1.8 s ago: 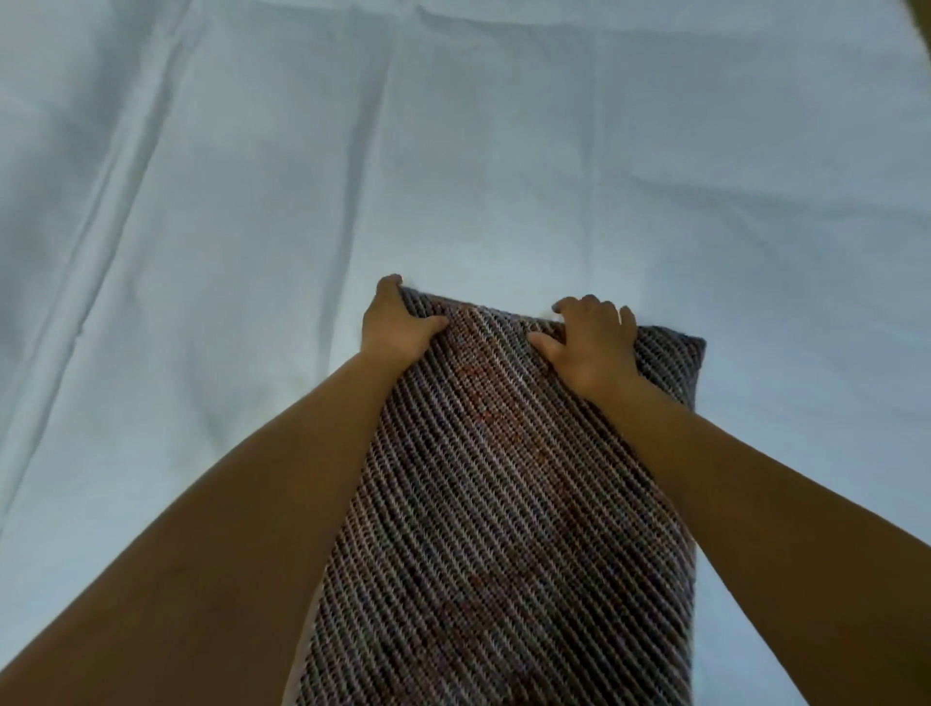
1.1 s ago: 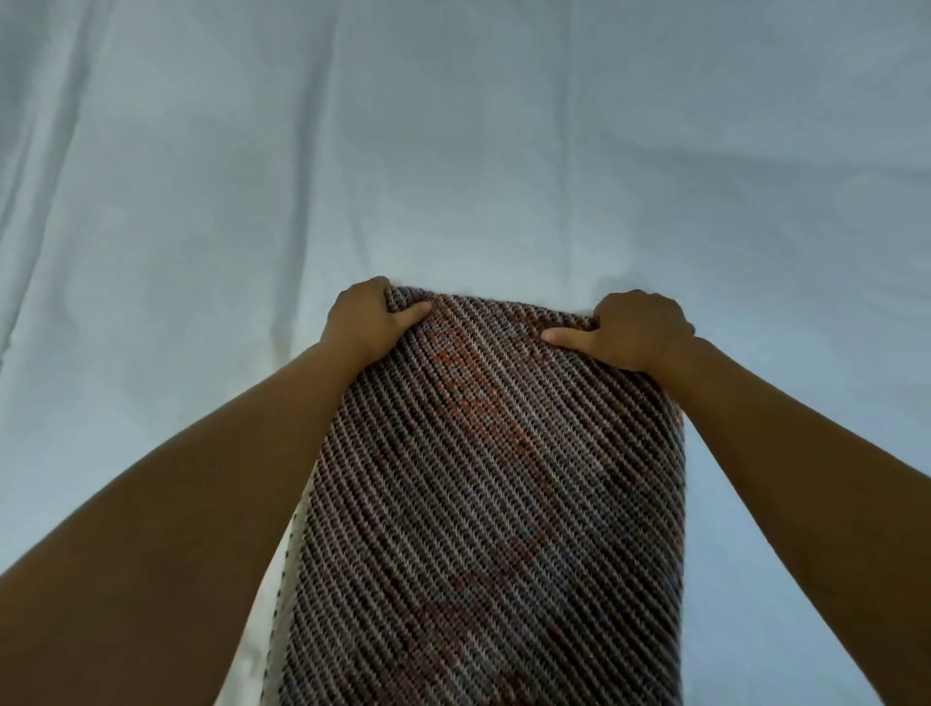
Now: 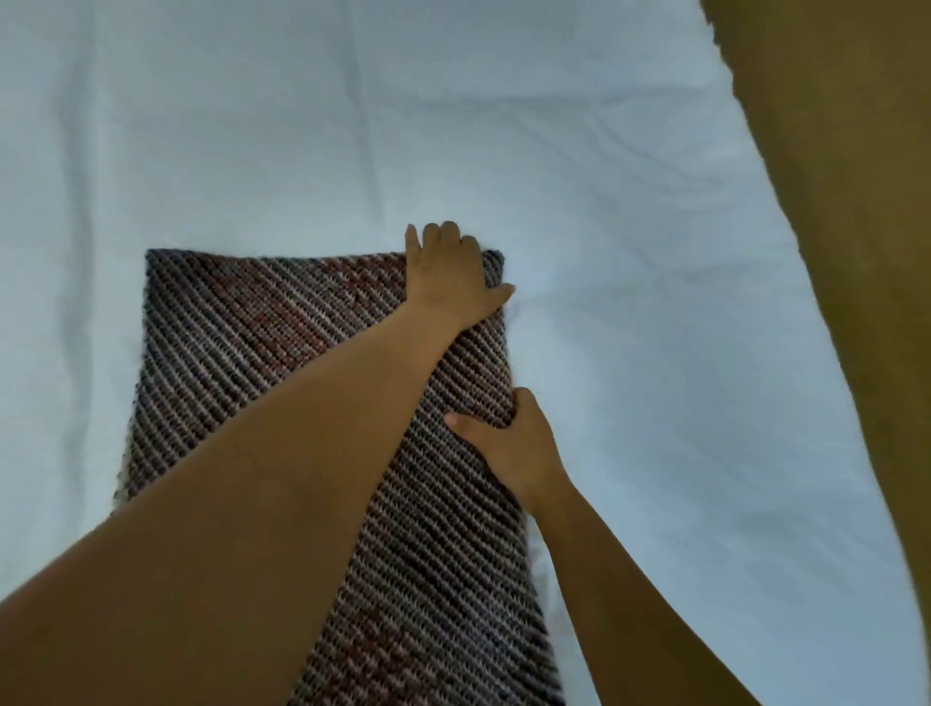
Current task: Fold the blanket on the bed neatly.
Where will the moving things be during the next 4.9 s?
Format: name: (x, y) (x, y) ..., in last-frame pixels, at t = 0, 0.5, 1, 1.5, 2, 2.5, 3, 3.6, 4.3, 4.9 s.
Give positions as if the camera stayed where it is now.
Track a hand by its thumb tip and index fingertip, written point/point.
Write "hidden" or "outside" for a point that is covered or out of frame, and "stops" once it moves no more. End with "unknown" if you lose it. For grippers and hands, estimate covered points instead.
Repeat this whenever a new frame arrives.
dark diagonally striped knit blanket: (356, 473) (349, 459) (330, 495) (335, 534) (335, 540) (357, 449) (345, 514) outside outside outside
left hand: (509, 282)/(460, 244) (479, 210)/(456, 212) (512, 486)/(490, 429) (497, 616)/(480, 533) (408, 516)/(396, 438) (316, 296)/(294, 245) (250, 335)/(232, 309) outside outside (406, 630)/(379, 541)
right hand: (442, 409)/(483, 390) (460, 497)/(461, 472) (464, 553)/(468, 518) outside/(490, 699) (474, 505)/(505, 458) (399, 324)/(421, 252) (444, 312)/(447, 299) outside/(485, 703) (522, 657)/(571, 614) (519, 538)/(501, 537)

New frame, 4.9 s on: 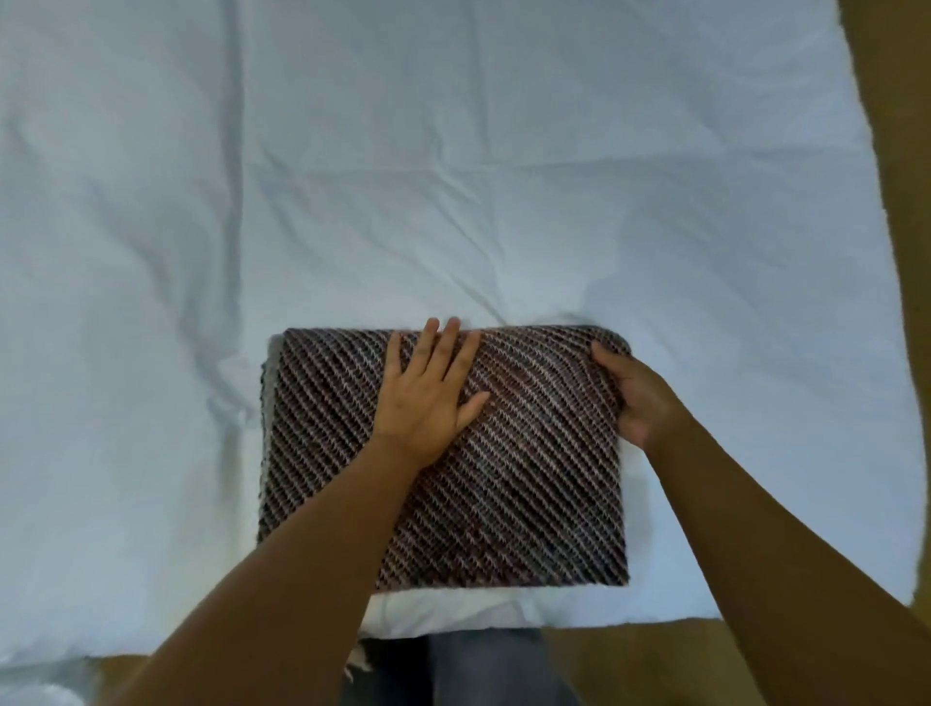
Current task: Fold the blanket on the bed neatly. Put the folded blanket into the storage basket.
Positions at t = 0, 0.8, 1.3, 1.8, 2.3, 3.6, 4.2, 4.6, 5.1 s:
dark diagonally striped knit blanket: (451, 456) (439, 457) (433, 456) (431, 455) (447, 458) (446, 449) (442, 450) (440, 456) (674, 657)
left hand: (488, 388)/(470, 323) (309, 354)/(261, 397) (302, 336)/(331, 400) (285, 359)/(325, 386) (321, 361)/(331, 364) (389, 369)/(328, 321) (345, 466)/(273, 436) (336, 447)/(318, 441) (564, 622)/(503, 530)
right hand: (580, 346)/(563, 351) (390, 397)/(406, 334) (348, 422)/(362, 343) (291, 525)/(313, 397) (309, 547)/(290, 483) (477, 357)/(496, 305) (502, 453)/(524, 400) (548, 475)/(573, 465) outside/(879, 688)

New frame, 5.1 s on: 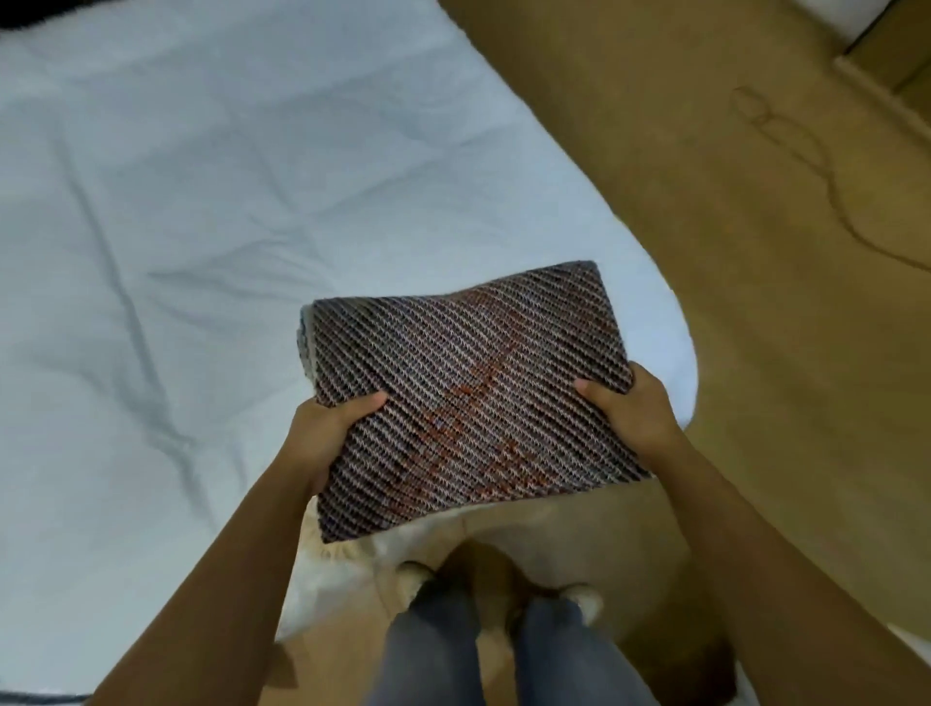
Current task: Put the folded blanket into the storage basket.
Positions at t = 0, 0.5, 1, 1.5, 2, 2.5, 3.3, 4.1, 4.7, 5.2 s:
dark diagonally striped knit blanket: (473, 397) outside outside outside outside hidden hidden hidden hidden hidden
left hand: (387, 394)/(363, 391) outside outside outside outside unknown
right hand: (573, 377)/(590, 361) outside outside outside outside unknown

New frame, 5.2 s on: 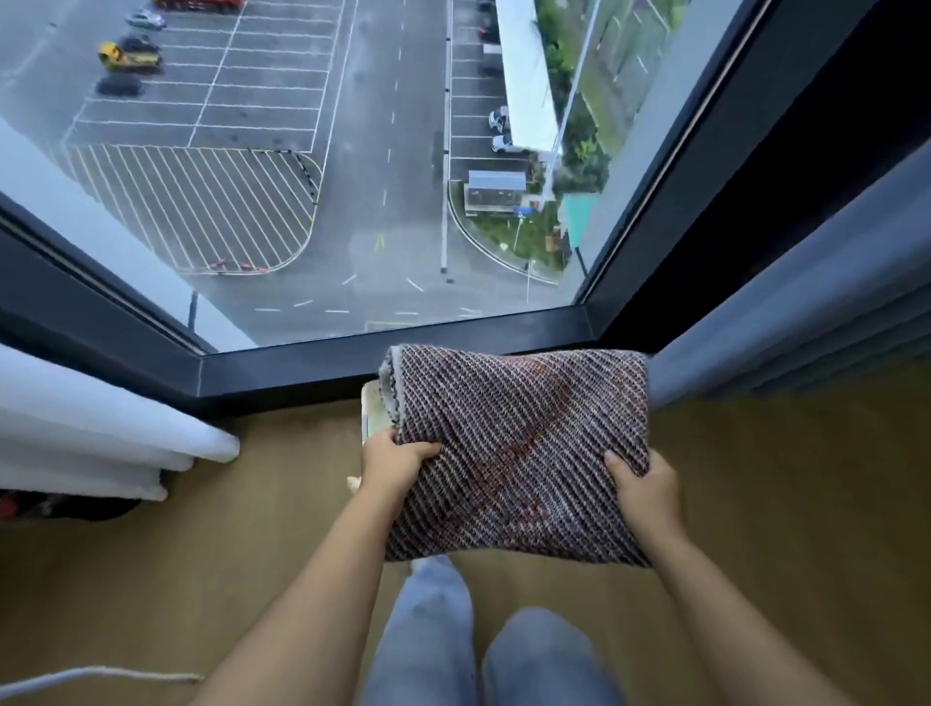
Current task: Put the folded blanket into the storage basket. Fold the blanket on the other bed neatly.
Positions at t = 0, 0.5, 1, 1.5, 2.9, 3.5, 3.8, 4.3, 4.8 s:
dark diagonally striped knit blanket: (516, 451) (490, 366) (437, 411) (431, 415) (436, 402) (436, 402) hidden hidden hidden
left hand: (441, 449)/(423, 432) (446, 390)/(434, 382) (396, 424)/(388, 423) (416, 429)/(397, 394) (517, 436)/(531, 387) outside unknown
right hand: (608, 453)/(611, 453) (551, 389)/(557, 389) (482, 421)/(486, 418) (457, 429)/(473, 397) (544, 441)/(570, 404) unknown

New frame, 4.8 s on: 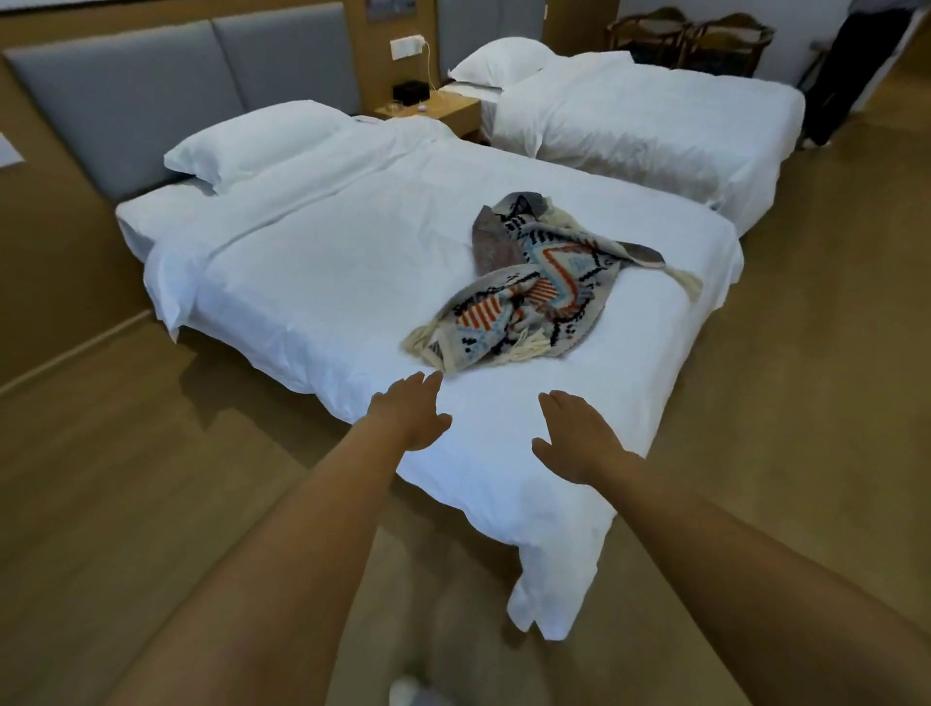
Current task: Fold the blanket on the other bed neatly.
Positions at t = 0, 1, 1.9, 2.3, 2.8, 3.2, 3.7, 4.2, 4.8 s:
geometric patterned tasseled blanket: (535, 287) (535, 287) (419, 256) (438, 267) (448, 285) (446, 298) (439, 293) (442, 296) (455, 287)
left hand: (450, 411)/(438, 366) (454, 303)/(448, 293) (246, 261)/(250, 260) (281, 265)/(285, 264) (412, 307)/(417, 311) (453, 358)/(459, 351) (432, 407)/(449, 399) (421, 418)/(442, 411) (568, 357)/(574, 352)
right hand: (534, 435)/(545, 405) (475, 287)/(481, 290) (289, 281)/(308, 278) (303, 279)/(322, 275) (462, 331)/(477, 333) (481, 356)/(504, 357) (460, 396)/(456, 405) (462, 432)/(459, 438) (597, 378)/(602, 389)

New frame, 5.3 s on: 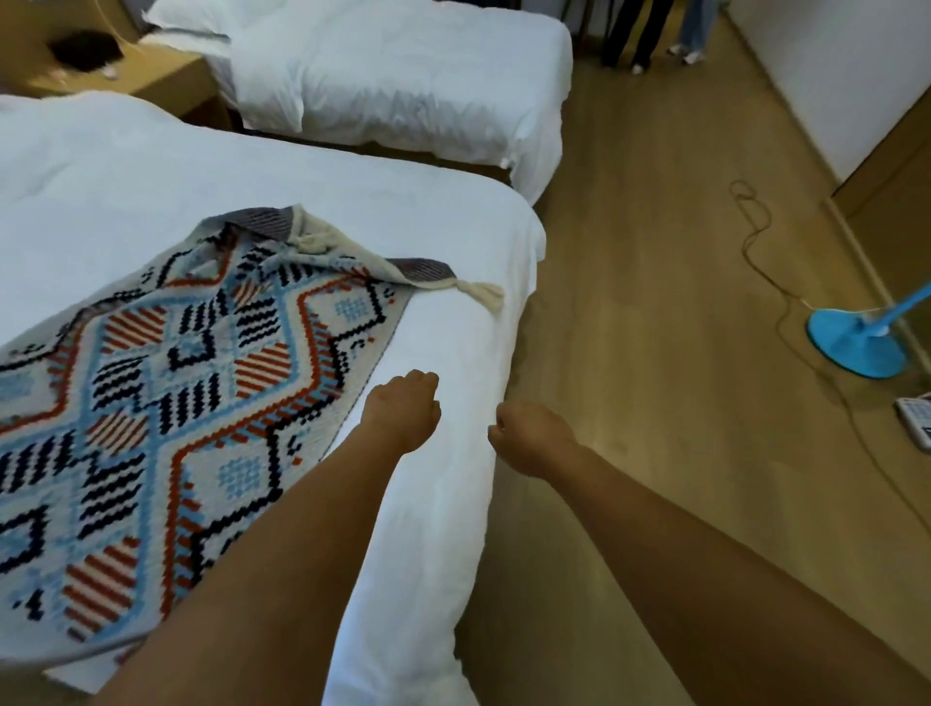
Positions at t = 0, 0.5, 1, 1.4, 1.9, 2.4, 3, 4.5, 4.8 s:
geometric patterned tasseled blanket: (167, 386) (167, 386) (167, 386) (167, 386) (215, 390) (229, 370) (262, 345) (275, 317) (253, 317)
left hand: (433, 397)/(427, 379) (488, 289)/(472, 282) (434, 248)/(418, 256) (384, 222)/(371, 234) (343, 243)/(314, 248) (321, 217)/(311, 216) (330, 210)/(308, 211) (460, 236)/(454, 244) (440, 233)/(433, 240)
right hand: (497, 420)/(505, 431) (533, 276)/(535, 283) (459, 219)/(462, 225) (378, 187)/(381, 192) (305, 219)/(277, 218) (264, 191)/(261, 194) (263, 178)/(277, 192) (431, 233)/(438, 226) (418, 226)/(428, 221)

